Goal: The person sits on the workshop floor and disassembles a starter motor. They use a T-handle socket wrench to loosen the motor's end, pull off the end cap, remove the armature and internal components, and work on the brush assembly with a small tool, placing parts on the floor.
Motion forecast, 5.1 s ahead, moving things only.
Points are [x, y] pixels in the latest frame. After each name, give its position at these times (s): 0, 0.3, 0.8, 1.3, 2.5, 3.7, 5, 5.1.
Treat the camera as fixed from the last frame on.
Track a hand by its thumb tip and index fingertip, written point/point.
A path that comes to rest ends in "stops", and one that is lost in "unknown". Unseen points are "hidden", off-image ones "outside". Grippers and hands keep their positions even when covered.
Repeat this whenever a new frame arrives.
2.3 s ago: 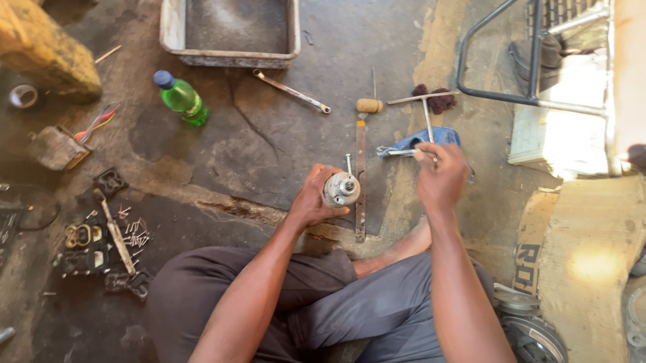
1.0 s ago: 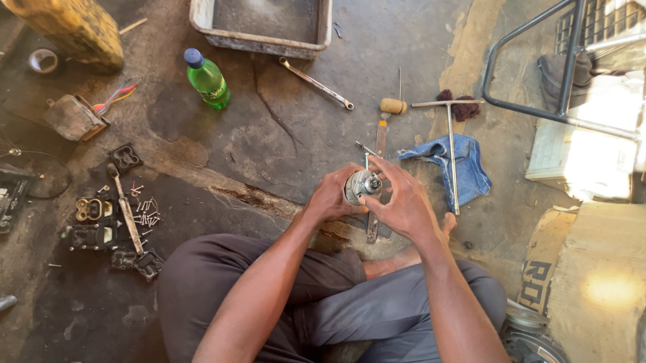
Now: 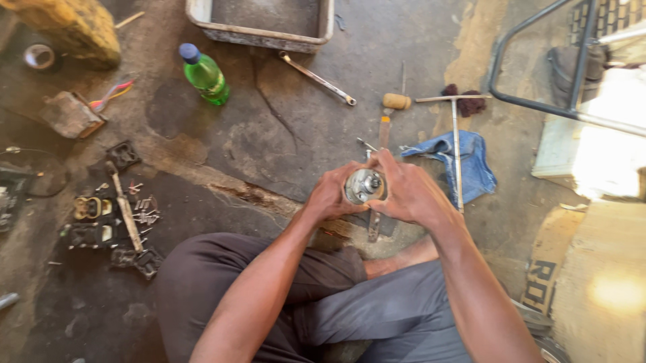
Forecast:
wooden-handled pick tool: [397, 101] [397, 101] [397, 101] [397, 101] [417, 232] [386, 245] [389, 226] [388, 227]
blue denim rag: [459, 159] [459, 159] [457, 157] [432, 159] [451, 170] stops
right hand: [368, 207]/[374, 160] [423, 163]/[435, 129] [446, 151]/[451, 152] [439, 160]/[434, 141] [400, 224]/[408, 228] [378, 235]/[384, 232] [379, 224]/[388, 219] [379, 227]/[388, 223]

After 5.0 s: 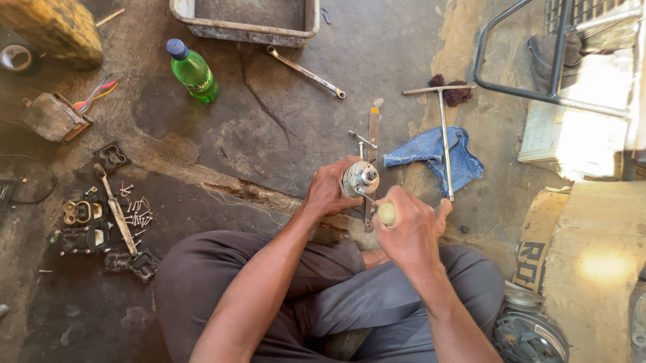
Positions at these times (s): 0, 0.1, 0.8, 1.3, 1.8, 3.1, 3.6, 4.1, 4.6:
cylindrical starter motor housing: [355, 182] [355, 181] [356, 181] [356, 181] [355, 181] [356, 182] [356, 176] [353, 160] [355, 165]
silver motor end cap: [364, 177] [364, 177] [364, 177] [363, 177] [363, 178] [362, 179] [362, 173] [353, 142] [359, 151]
T-handle socket wrench: [445, 131] [445, 131] [445, 131] [445, 131] [445, 131] [445, 131] [445, 131] [453, 124] [486, 123]
wooden-handled pick tool: [387, 213] [386, 214] [391, 214] [385, 212] [379, 206] [459, 185] [427, 123] stops
left hand: [360, 200]/[361, 162] [360, 200]/[360, 163] [361, 201]/[359, 162] [362, 200]/[359, 161] [360, 200]/[360, 162] [359, 200]/[361, 163] [364, 195]/[361, 157] [371, 179]/[357, 151] [372, 182]/[346, 165]
right hand: [376, 212]/[385, 206] [377, 214]/[385, 210] [383, 216]/[390, 211] [376, 214]/[387, 208] [372, 210]/[383, 200] [437, 183]/[445, 182] [439, 136]/[442, 127] [441, 148]/[450, 155] [477, 174]/[469, 179]

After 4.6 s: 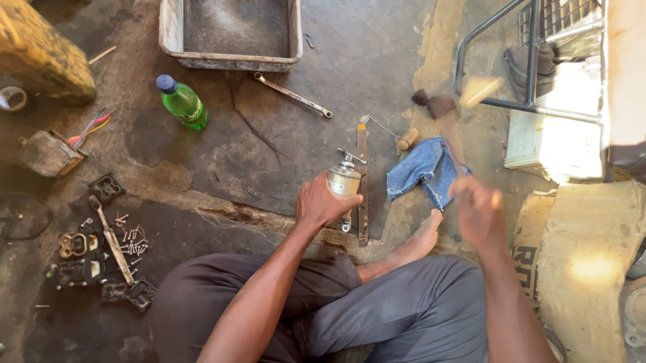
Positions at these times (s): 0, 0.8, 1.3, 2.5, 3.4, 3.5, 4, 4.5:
cylindrical starter motor housing: [343, 184] [337, 184] [340, 183] [344, 182] [363, 202] [362, 205] [362, 213] [362, 213]
silver motor end cap: [346, 169] [342, 171] [347, 174] [351, 171] [375, 194] [376, 199] [374, 211] [376, 209]
T-handle socket wrench: [459, 141] [377, 195] [386, 206] [415, 179] [417, 149] [428, 160] stops
left hand: [360, 200]/[335, 183] [348, 198]/[323, 185] [348, 198]/[326, 179] [349, 197]/[329, 176] [372, 227]/[368, 186] [369, 229]/[368, 186] [368, 238]/[372, 195] [367, 238]/[370, 194]
right hand: [460, 186]/[453, 191] [420, 234]/[429, 236] [426, 245]/[430, 245] [439, 232]/[444, 244] [411, 186]/[419, 161] [392, 211]/[390, 170] [386, 232]/[369, 200] [377, 221]/[377, 192]

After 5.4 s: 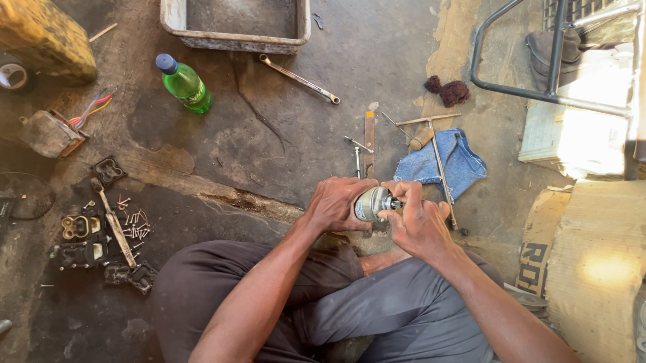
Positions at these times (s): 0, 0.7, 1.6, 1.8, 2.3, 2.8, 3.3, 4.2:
cylindrical starter motor housing: [365, 206] [365, 203] [360, 192] [359, 192] [350, 198] [348, 199] [340, 197] [338, 191]
silver motor end cap: [382, 203] [380, 202] [434, 185] [436, 181] [420, 173] [436, 194] [408, 170] [337, 149]
motor armature with shaft: hidden hidden [364, 191] [363, 191] [352, 197] [350, 199] [340, 196] [340, 190]
left hand: [370, 229]/[376, 183] [367, 225]/[376, 183] [363, 213]/[366, 176] [360, 214]/[363, 176] [357, 227]/[355, 182] [356, 228]/[354, 183] [352, 225]/[347, 183] [346, 215]/[342, 175]
right hand: [383, 212]/[402, 191] [381, 213]/[401, 192] [451, 200]/[452, 165] [452, 192]/[449, 159] [439, 192]/[439, 157] [460, 210]/[442, 166] [425, 189]/[414, 156] [430, 143]/[424, 113]

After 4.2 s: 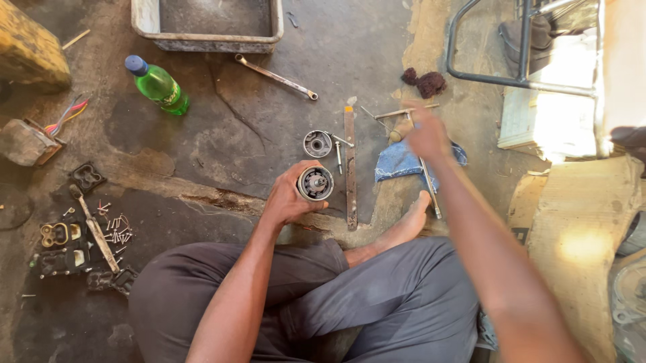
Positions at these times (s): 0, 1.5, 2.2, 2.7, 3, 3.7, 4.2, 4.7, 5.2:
blue denim rag: [414, 161] [481, 184] [417, 177] stops
right hand: [405, 132]/[397, 103] [545, 187]/[543, 179] [320, 201]/[321, 172] [322, 193]/[318, 174] [334, 187]/[332, 166] [336, 173]/[337, 156] [329, 187]/[326, 164] [316, 179]/[321, 166] [315, 180]/[330, 184]

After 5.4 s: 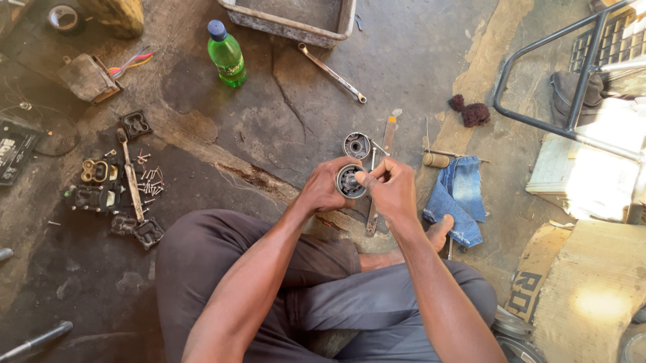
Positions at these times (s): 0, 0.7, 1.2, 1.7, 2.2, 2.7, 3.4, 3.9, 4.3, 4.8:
cylindrical starter motor housing: [351, 182] [347, 185] [342, 188] [345, 190] [346, 189] [352, 188] [365, 196] [363, 180] [378, 202] [388, 216]
motor armature with shaft: [352, 182] [348, 187] hidden hidden hidden hidden [367, 196] [365, 179] [382, 201] [391, 214]
left hand: [352, 202]/[358, 166] [348, 199]/[349, 178] [346, 202]/[348, 171] [351, 203]/[355, 162] [353, 204]/[358, 163] [353, 204]/[357, 175] [362, 214]/[377, 180] [366, 210]/[373, 166] [375, 233]/[383, 199] [389, 243]/[391, 211]
right hand: [358, 176]/[372, 180] [319, 129]/[334, 161] [311, 126]/[335, 162] [314, 125]/[337, 162] [318, 121]/[338, 159] [330, 119]/[341, 158] [366, 184]/[366, 169] [391, 191]/[400, 163] [400, 192]/[398, 180] [410, 208]/[405, 197]

